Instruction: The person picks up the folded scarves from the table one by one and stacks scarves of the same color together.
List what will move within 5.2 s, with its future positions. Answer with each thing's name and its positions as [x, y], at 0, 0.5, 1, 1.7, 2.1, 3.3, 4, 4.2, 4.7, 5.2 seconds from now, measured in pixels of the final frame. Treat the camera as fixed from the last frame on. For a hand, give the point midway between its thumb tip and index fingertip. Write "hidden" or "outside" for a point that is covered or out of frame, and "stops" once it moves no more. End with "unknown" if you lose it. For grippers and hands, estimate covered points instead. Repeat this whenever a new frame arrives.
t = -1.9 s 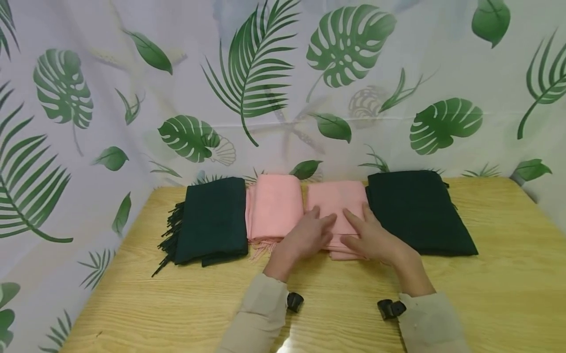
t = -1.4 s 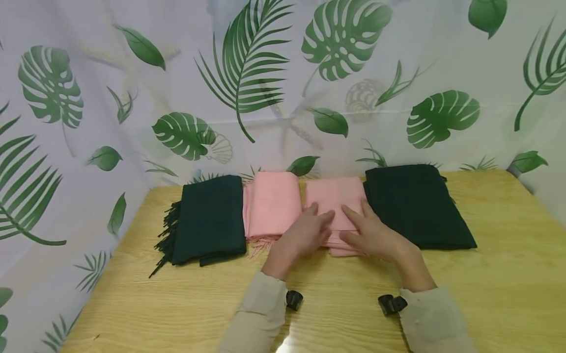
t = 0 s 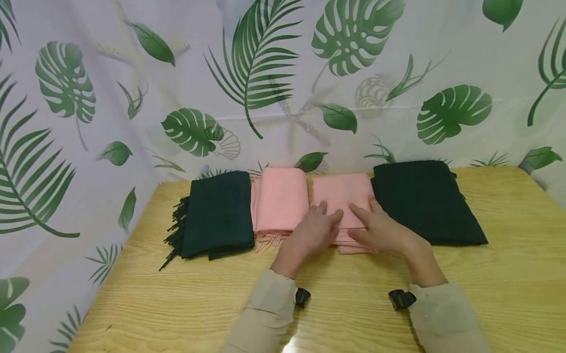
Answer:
folded pink scarf: [343, 210] [343, 212] [343, 213] [343, 215] [344, 216] [345, 219] [345, 219] [345, 220] stops

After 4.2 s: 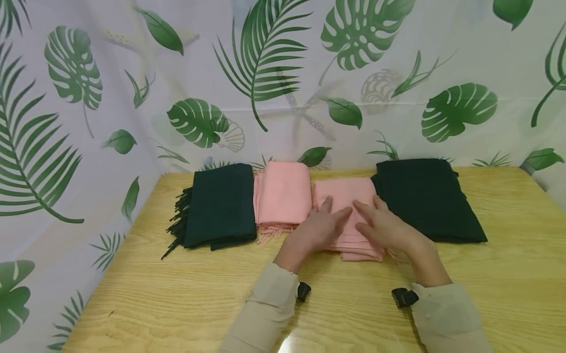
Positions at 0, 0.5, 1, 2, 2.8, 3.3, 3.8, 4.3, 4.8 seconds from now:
folded pink scarf: [348, 216] [346, 216] [347, 220] [348, 226] [349, 230] stops

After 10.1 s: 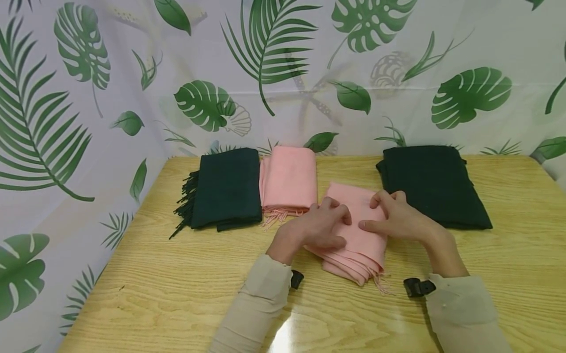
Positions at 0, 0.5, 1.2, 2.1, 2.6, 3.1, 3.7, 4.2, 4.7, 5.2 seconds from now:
folded pink scarf: [350, 229] [351, 229] [349, 233] [344, 238] [341, 241] [340, 242] [340, 243] [340, 244] stops
left hand: [348, 228] [348, 228] [345, 231] [336, 234] [331, 236] [325, 235] [325, 232] [324, 223] [325, 216] [328, 220]
right hand: [367, 214] [367, 214] [366, 219] [368, 226] [372, 228] [366, 219] [358, 214] [357, 214] [352, 216] [350, 221]

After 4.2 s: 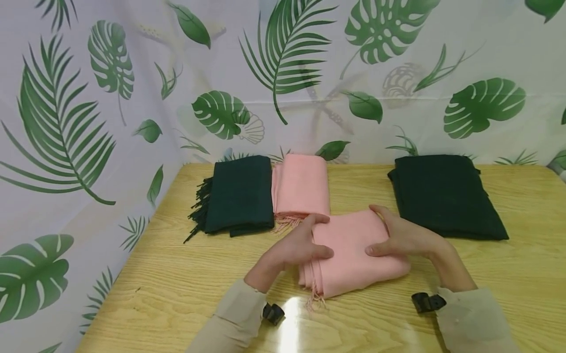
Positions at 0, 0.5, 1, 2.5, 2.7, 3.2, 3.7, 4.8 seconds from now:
folded pink scarf: [351, 251] [350, 252] [349, 255] [324, 248] [319, 249] [306, 256] [296, 258] [285, 268]
left hand: [336, 230] [336, 223] [339, 227] [314, 218] [310, 219] [300, 222] [291, 227] [284, 238]
right hand: [368, 222] [364, 223] [361, 228] [345, 222] [341, 224] [331, 229] [321, 235] [311, 247]

